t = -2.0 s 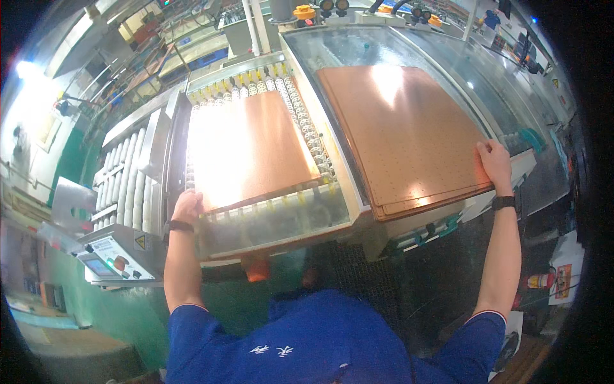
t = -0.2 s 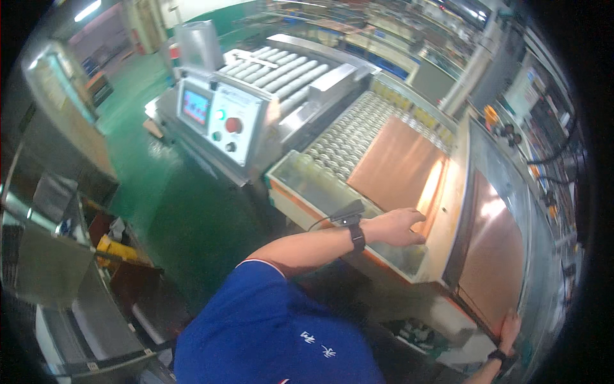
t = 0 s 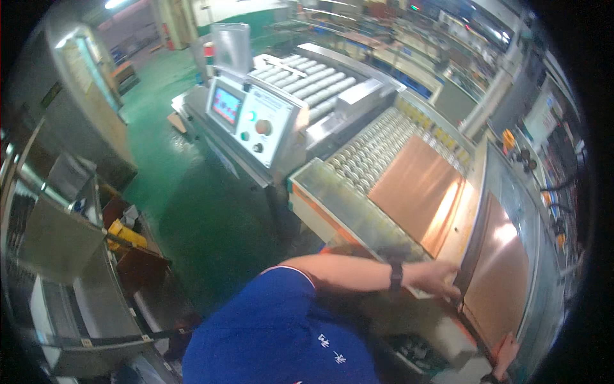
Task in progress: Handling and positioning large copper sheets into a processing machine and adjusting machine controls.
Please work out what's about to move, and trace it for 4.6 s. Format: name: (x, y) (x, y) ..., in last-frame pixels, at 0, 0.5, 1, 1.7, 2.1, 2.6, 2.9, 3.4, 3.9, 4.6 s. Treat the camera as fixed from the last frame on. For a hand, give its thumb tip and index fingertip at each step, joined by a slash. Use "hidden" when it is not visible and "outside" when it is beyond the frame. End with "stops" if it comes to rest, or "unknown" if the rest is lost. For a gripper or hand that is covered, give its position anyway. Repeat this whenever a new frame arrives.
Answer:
copper sheet: (499, 274) (499, 274) (499, 274) (499, 271) (501, 275) (501, 280) (500, 280) (497, 272) (494, 262) (408, 148)
left hand: (450, 287)/(451, 263) (456, 299)/(452, 284) (458, 296)/(460, 275) (453, 286)/(462, 261) (449, 235)/(449, 236) (439, 229)/(442, 229) (446, 227)/(447, 224) (432, 217)/(432, 217) (438, 226)/(446, 221) (344, 132)/(350, 128)

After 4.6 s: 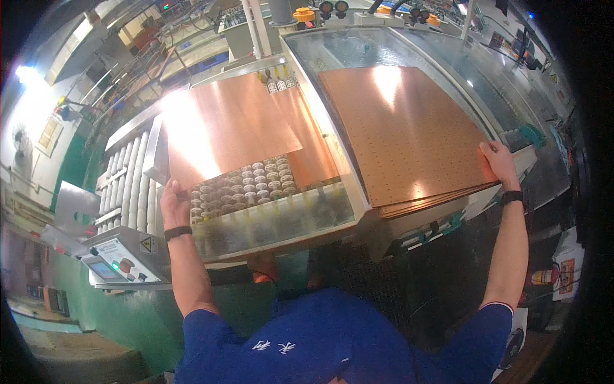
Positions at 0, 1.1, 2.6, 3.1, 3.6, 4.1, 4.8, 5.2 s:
copper sheet: (228, 128) (245, 138) (280, 135) (280, 135) (280, 135) (280, 135) hidden hidden
copper sheet: (405, 134) (405, 134) (402, 136) (401, 137) (389, 135) (393, 132) (361, 105) (361, 105)
left hand: (176, 181)/(177, 173) (197, 183)/(194, 180) (320, 182)/(315, 176) (319, 183)/(319, 177) (291, 185)/(290, 189) (282, 202)/(288, 200) (481, 232)/(478, 234) (539, 208)/(539, 209)
right hand: (483, 143)/(490, 144) (487, 145)/(492, 146) (480, 144)/(485, 154) (483, 141)/(484, 154) (484, 142)/(485, 156) (485, 145)/(483, 159) (543, 200)/(541, 200) (576, 211)/(575, 211)

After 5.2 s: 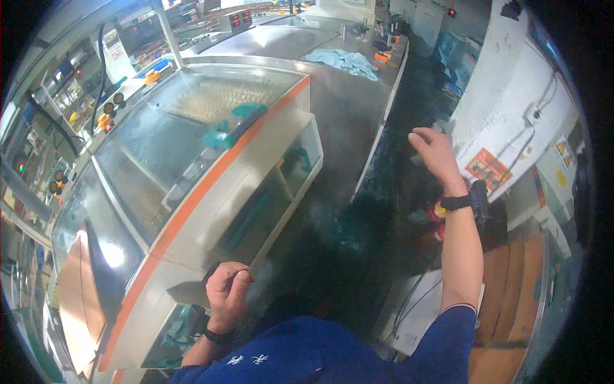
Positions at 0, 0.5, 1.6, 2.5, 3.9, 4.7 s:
left hand: (243, 272)/(246, 272) (309, 138)/(310, 138) (374, 80)/(368, 73) (375, 88)/(369, 79) (384, 91)/(375, 88) (386, 93)/(378, 90)
right hand: (412, 136)/(415, 133) (405, 56)/(411, 51) (377, 38)/(376, 40) (375, 43)/(377, 43) (383, 38)/(389, 38) (378, 29)/(385, 31)

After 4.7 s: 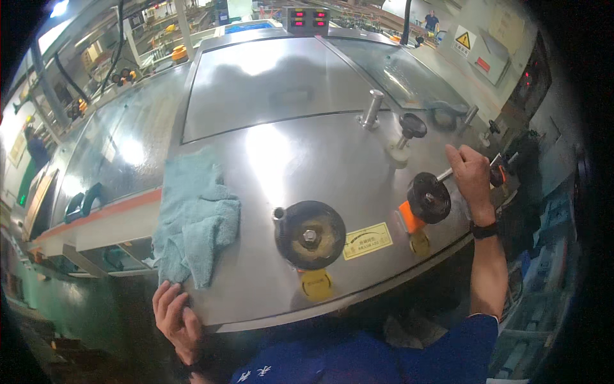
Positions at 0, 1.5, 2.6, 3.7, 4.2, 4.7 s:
left hand: (185, 312)/(183, 296) (346, 279)/(339, 265) (347, 272)/(336, 264) (338, 273)/(330, 266) stops
right hand: (443, 146)/(458, 161) (494, 123)/(494, 133) (494, 127)/(492, 135) (502, 125)/(499, 130) (514, 142)/(512, 148) (519, 144)/(516, 149)

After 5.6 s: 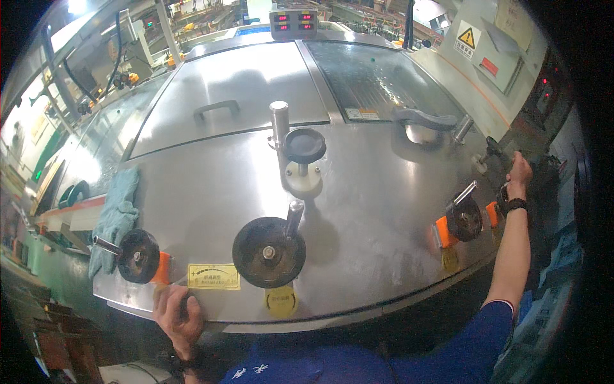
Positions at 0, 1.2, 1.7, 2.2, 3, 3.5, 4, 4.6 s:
right hand: (517, 150)/(513, 158) (508, 177)/(510, 180) (507, 176)/(509, 178) (498, 180)/(500, 182) (504, 174)/(513, 169) (504, 174)/(514, 169) (504, 176)/(515, 170) (508, 172)/(512, 169)

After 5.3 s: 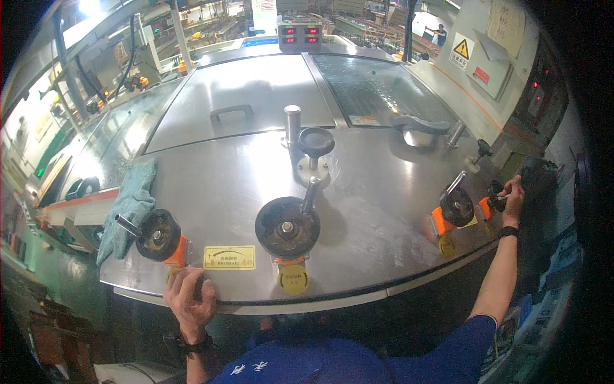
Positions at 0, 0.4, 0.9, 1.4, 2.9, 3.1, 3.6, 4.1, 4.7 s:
left hand: (206, 283)/(200, 273) (205, 282)/(199, 272) (206, 281)/(199, 273) (205, 282)/(199, 272) (128, 283)/(126, 275) (129, 283)/(125, 274) (130, 277)/(127, 270) stops
right hand: (520, 175)/(508, 187) (503, 180)/(505, 186) (502, 194)/(503, 183) (484, 171)/(485, 165) (279, 186)/(295, 162) (286, 172)/(292, 164) (276, 223)/(281, 233) (307, 221)/(295, 223) (334, 181)/(327, 202)

